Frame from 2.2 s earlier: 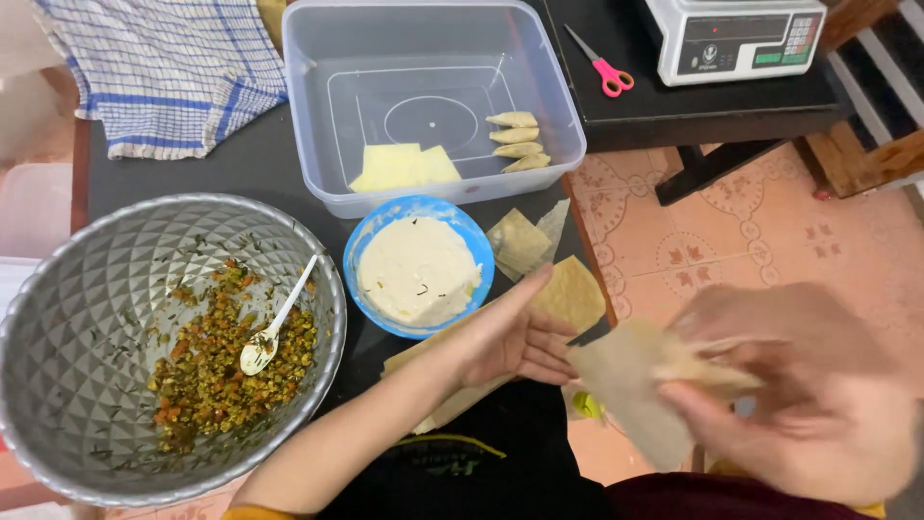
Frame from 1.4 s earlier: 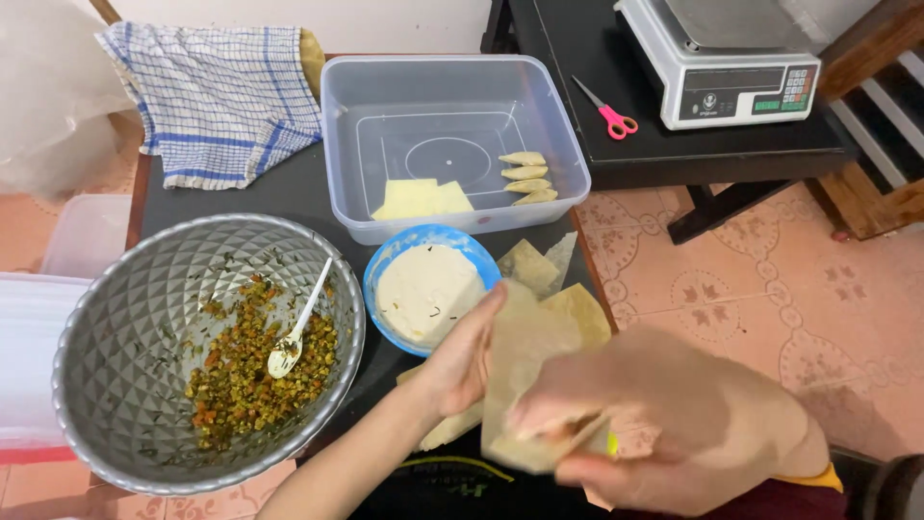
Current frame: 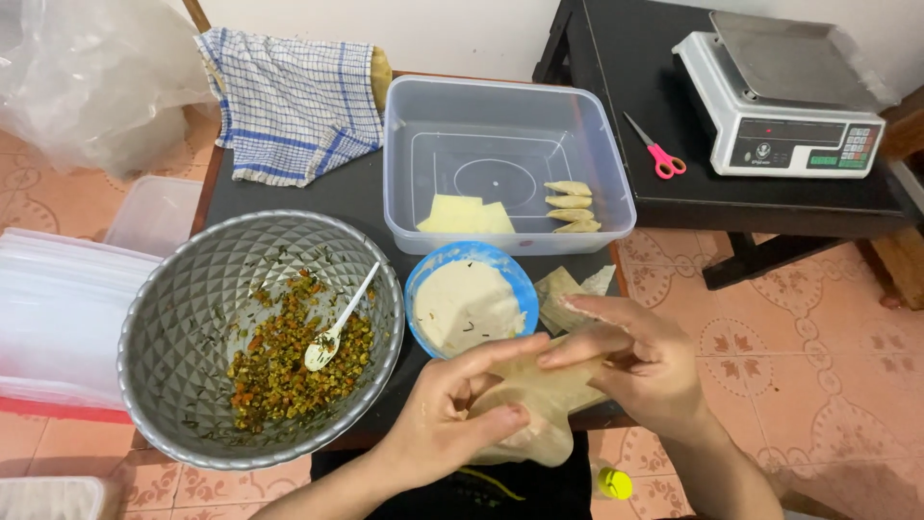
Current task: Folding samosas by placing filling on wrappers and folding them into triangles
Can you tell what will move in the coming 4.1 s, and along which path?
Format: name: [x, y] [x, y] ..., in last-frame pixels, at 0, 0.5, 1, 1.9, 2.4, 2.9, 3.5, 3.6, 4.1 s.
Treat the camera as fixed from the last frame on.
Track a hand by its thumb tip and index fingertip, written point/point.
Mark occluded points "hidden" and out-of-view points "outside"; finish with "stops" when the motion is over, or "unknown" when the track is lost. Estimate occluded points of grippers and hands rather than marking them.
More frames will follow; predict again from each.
white plastic spoon: [339, 324] [339, 324] [339, 324] [339, 324] [339, 324] [339, 324] [327, 337] [326, 341] [334, 366]
thin samosa wrapper: [525, 407] [532, 400] [544, 365] [472, 374] [450, 382] [337, 468] [169, 438] [173, 441] [197, 431]
left hand: [514, 410]/[545, 354] [507, 399]/[519, 360] [490, 395]/[506, 347] [441, 354]/[469, 334] [411, 362]/[432, 335] outside/[322, 446] [169, 492]/[134, 441] [177, 491]/[141, 439] [196, 468]/[171, 420]
right hand: [582, 374]/[573, 299] [590, 354]/[579, 290] [521, 383]/[569, 295] [533, 378]/[563, 290] [495, 379]/[509, 321] [351, 348]/[311, 288] [331, 328]/[309, 312] [337, 326]/[313, 306] [342, 349]/[316, 342]

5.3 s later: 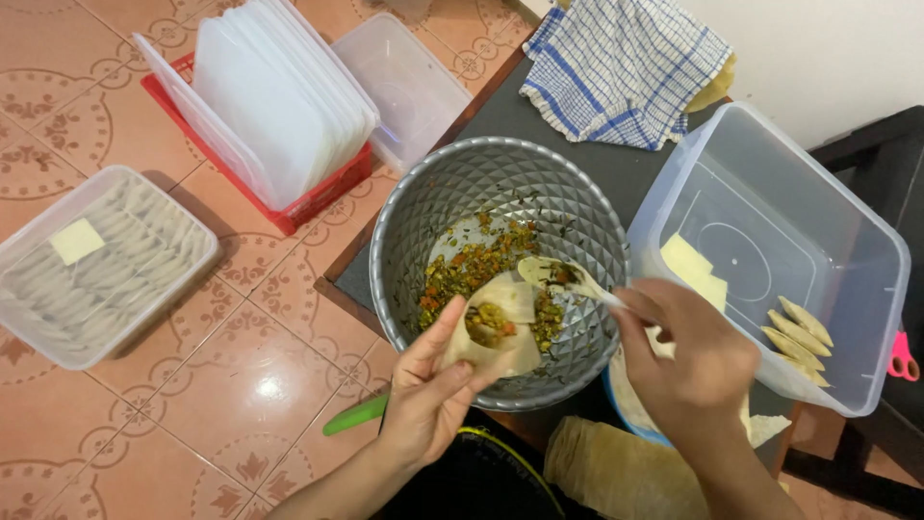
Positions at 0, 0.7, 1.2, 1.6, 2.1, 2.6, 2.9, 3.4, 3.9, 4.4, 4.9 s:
white plastic spoon: [580, 285] [586, 319] [524, 320] [524, 320] [514, 315] [580, 312] [611, 324] [545, 309] stops
thin samosa wrapper: [494, 329] [458, 328] [519, 375] [501, 363] [420, 317] [445, 317] [502, 339] [535, 380] [566, 376] [577, 453] [618, 465]
left hand: [470, 374]/[464, 303] [443, 365]/[432, 303] [499, 416]/[496, 359] [473, 411]/[467, 338] [397, 361]/[380, 305] [436, 360]/[422, 298] [482, 381]/[476, 315] [516, 413]/[522, 356] [551, 392]/[558, 340] [587, 426]/[612, 363] [611, 419]/[636, 449]
right hand: [621, 303]/[628, 288] [600, 336]/[616, 312] [575, 435]/[608, 343] [567, 350]/[575, 296] [547, 313]/[529, 292] [609, 328]/[622, 301] [650, 358]/[654, 364] [550, 442]/[532, 396] [609, 448]/[701, 365] [621, 478]/[740, 439] [623, 513]/[646, 486]

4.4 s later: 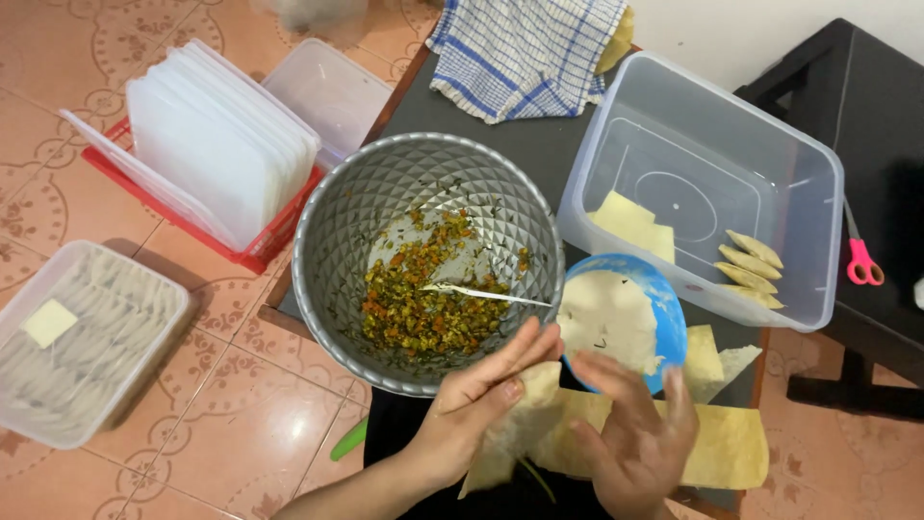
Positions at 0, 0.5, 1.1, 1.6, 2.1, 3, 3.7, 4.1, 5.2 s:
thin samosa wrapper: [517, 416] [545, 419] [558, 377] [550, 396] [568, 432] [557, 396] [571, 391] [564, 383] [737, 212]
left hand: [522, 389]/[536, 323] [557, 377]/[587, 400] [557, 385]/[582, 387] [581, 400]/[606, 376] [603, 451]/[640, 433] [601, 428]/[603, 340] [610, 411]/[630, 361] [602, 394]/[614, 315] [542, 390]/[566, 356]
right hand: [566, 430]/[650, 365] [574, 462]/[579, 431] [648, 373]/[629, 351] [606, 409]/[655, 353] [652, 422]/[626, 367] [626, 401]/[629, 369] [636, 395]/[711, 363] [601, 419]/[603, 417] [728, 287]/[755, 264]

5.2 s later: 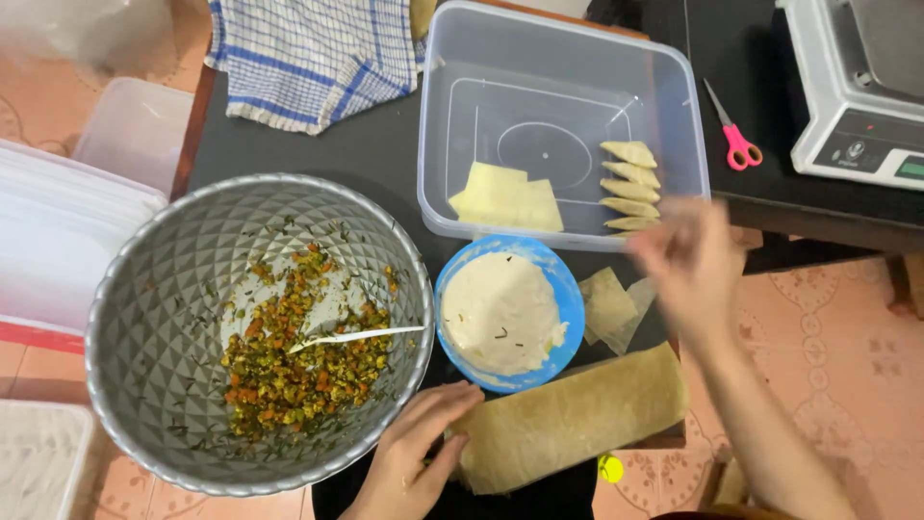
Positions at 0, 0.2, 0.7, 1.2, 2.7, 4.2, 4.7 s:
white plastic spoon: [354, 335] [354, 335] [354, 335] [354, 335] [354, 335] [354, 335] [334, 305]
thin samosa wrapper: hidden [584, 407] [583, 433] [862, 448] outside outside [131, 518]
left hand: [464, 443]/[479, 400] [458, 439]/[481, 397] [487, 516]/[499, 479] outside/[495, 499] outside/[508, 433] outside/[412, 502] outside/[91, 511]
right hand: [633, 260]/[651, 232] [475, 477]/[493, 428] [539, 446]/[556, 416] outside outside/[617, 420] [449, 469]/[416, 406] [368, 302]/[341, 280]

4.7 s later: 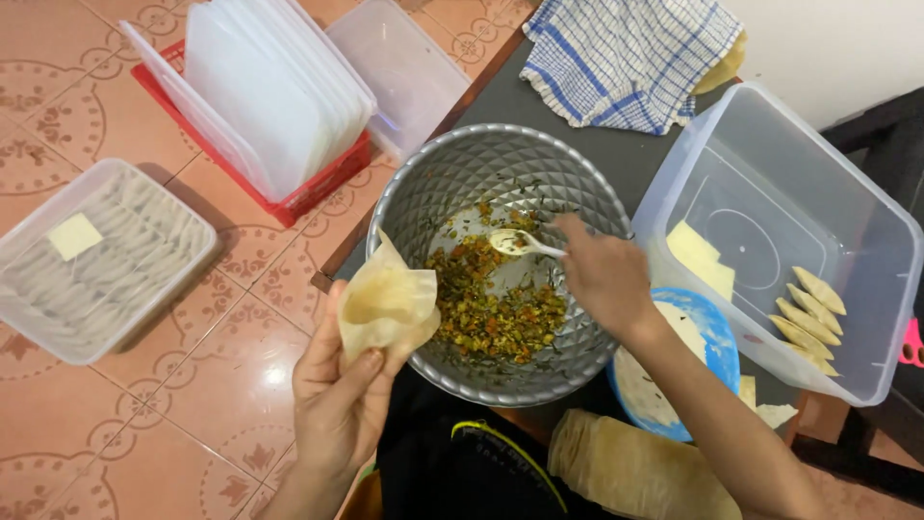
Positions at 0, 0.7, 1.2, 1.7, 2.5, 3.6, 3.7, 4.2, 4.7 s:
white plastic spoon: [539, 247] [559, 303] [536, 332] [524, 325] [576, 328] [583, 332] [573, 336] [522, 300] [522, 300]
thin samosa wrapper: [387, 308] [456, 318] [443, 318] [445, 323] [496, 346] [451, 320] [474, 328] [537, 381] [575, 409]
left hand: [377, 366]/[344, 288] [429, 355]/[424, 298] [418, 355]/[410, 297] [424, 364]/[413, 302] [483, 381]/[477, 318] [428, 353]/[419, 303] [451, 361]/[443, 310] [516, 413]/[518, 364] [571, 429]/[580, 374]
right hand: [565, 260]/[557, 230] [597, 318]/[592, 265] [574, 339]/[560, 297] [565, 325]/[537, 292] [624, 365]/[636, 319] [611, 366]/[621, 319] [618, 376]/[639, 342] [587, 459]/[573, 387] [558, 507]/[665, 412]

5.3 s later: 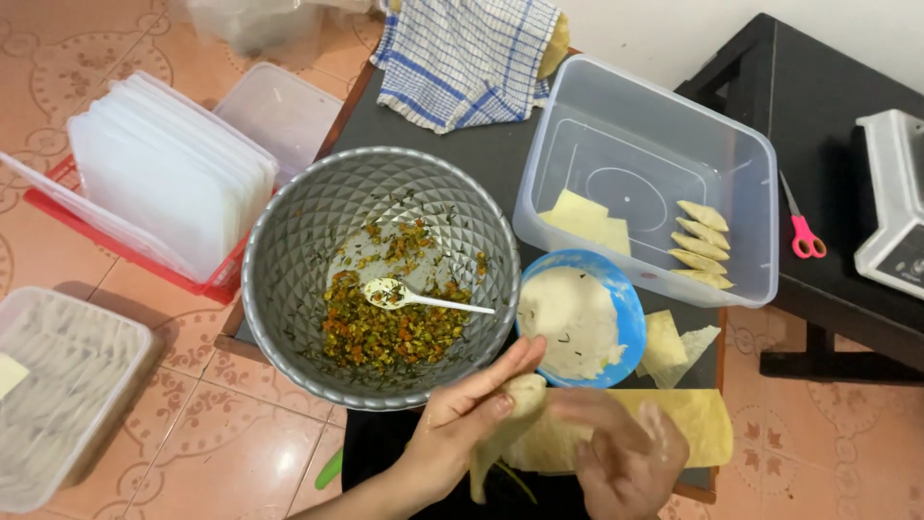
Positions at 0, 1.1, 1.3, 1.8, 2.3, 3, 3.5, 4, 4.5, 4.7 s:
thin samosa wrapper: [508, 419] [571, 371] [572, 384] [590, 418] [577, 391] [557, 377] [564, 384] [563, 380] [686, 215] [695, 185]
left hand: [510, 401]/[529, 340] [535, 401]/[561, 378] [559, 422]/[584, 380] [563, 413]/[553, 431] [566, 417]/[564, 370] [561, 402]/[573, 352] [566, 405]/[573, 375] [567, 408]/[579, 324] [540, 392]/[562, 345] [518, 396]/[539, 364]
right hand: [558, 449]/[570, 410] [642, 399]/[676, 337] [587, 427]/[642, 378] [630, 427]/[727, 384] [607, 410]/[668, 360] [604, 413]/[587, 388] [601, 401]/[636, 365] [617, 422]/[622, 392] [719, 231]/[743, 199] [724, 192]/[729, 162]

